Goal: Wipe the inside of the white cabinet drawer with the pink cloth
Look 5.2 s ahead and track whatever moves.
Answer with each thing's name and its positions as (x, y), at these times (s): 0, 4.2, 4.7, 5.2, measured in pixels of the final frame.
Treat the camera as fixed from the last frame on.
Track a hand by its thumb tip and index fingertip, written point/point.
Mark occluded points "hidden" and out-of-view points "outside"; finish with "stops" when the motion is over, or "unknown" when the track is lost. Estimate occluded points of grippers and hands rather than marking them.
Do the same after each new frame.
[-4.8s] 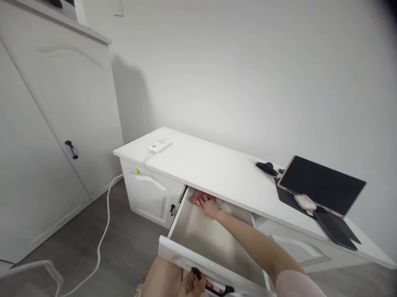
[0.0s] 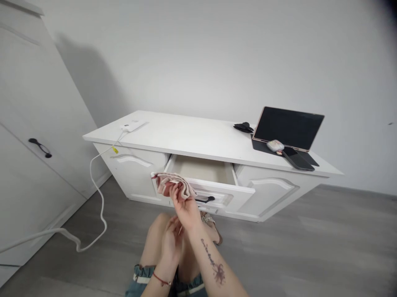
pink patterned cloth: (174, 186) hidden hidden (178, 206)
white middle drawer with black handle: hidden (194, 210) (191, 223) (194, 227)
left hand: (179, 221)/(176, 220) (191, 218)/(189, 214) (192, 236)/(189, 232) (192, 238)/(188, 235)

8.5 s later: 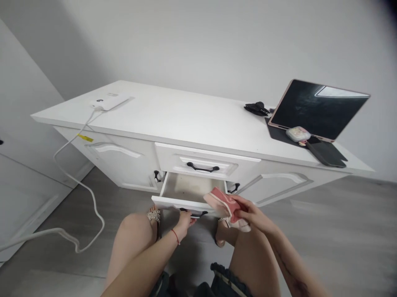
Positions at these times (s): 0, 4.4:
pink patterned cloth: (226, 205) (265, 206)
white middle drawer with black handle: (193, 204) (195, 185)
left hand: (193, 212)/(192, 211) (193, 188)/(192, 188)
right hand: (234, 210)/(225, 196) (269, 202)/(259, 195)

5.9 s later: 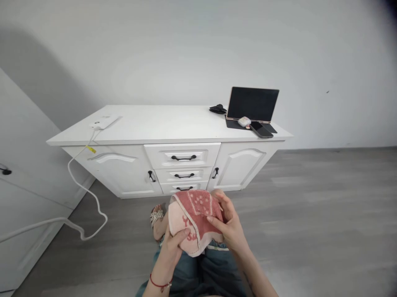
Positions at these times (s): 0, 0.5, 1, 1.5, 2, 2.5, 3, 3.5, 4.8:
pink patterned cloth: (194, 219) (192, 236) (218, 236) (209, 238) (213, 251) (201, 242) (190, 238) (198, 219) (194, 188)
right hand: (209, 216)/(216, 195) (217, 203)/(197, 209) (223, 216)/(213, 207) (217, 213)/(210, 212) (223, 223)/(227, 237) (212, 204)/(212, 218) (210, 221)/(195, 211) (212, 208)/(204, 206) unknown

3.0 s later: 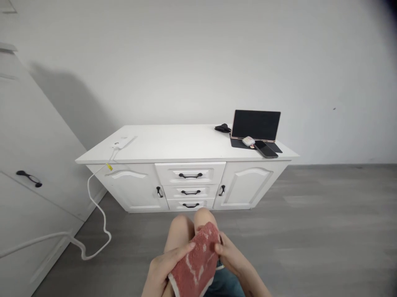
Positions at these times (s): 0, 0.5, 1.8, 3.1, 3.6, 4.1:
pink patterned cloth: (196, 262) (204, 243) (201, 209) (253, 206) (228, 188) (185, 174)
white top drawer with black handle: (190, 173) (190, 173) (190, 173) (191, 184) (190, 201) (190, 206)
left hand: (188, 263)/(195, 247) (186, 240)/(186, 235) (178, 189)/(177, 187) (190, 189)/(190, 190) (190, 207)/(188, 211) (190, 213)/(190, 216)
right hand: (216, 245)/(201, 234) (217, 232)/(210, 229) unknown

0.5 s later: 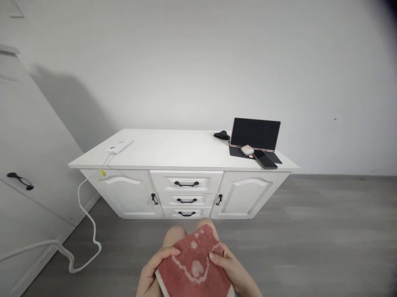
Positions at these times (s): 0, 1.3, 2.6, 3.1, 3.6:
pink patterned cloth: (194, 266) (194, 224) (250, 223) (223, 202) (180, 183)
white top drawer with black handle: (187, 181) (187, 181) (187, 194) (184, 213) (184, 219)
left hand: (175, 261)/(175, 255) (171, 200)/(171, 197) (185, 199)/(185, 200) (184, 220)/(181, 223) (183, 226)/(183, 230)

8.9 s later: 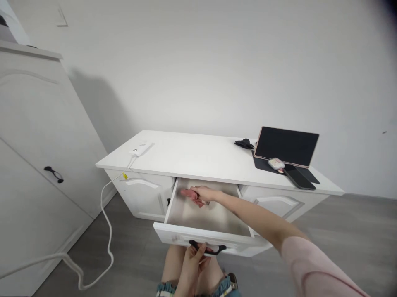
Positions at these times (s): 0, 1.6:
pink patterned cloth: (192, 196) (211, 217)
white top drawer with black handle: (208, 235) (209, 213)
left hand: (206, 243)/(206, 247) (192, 227)/(200, 227)
right hand: (193, 198)/(193, 197) (208, 226)/(200, 218)

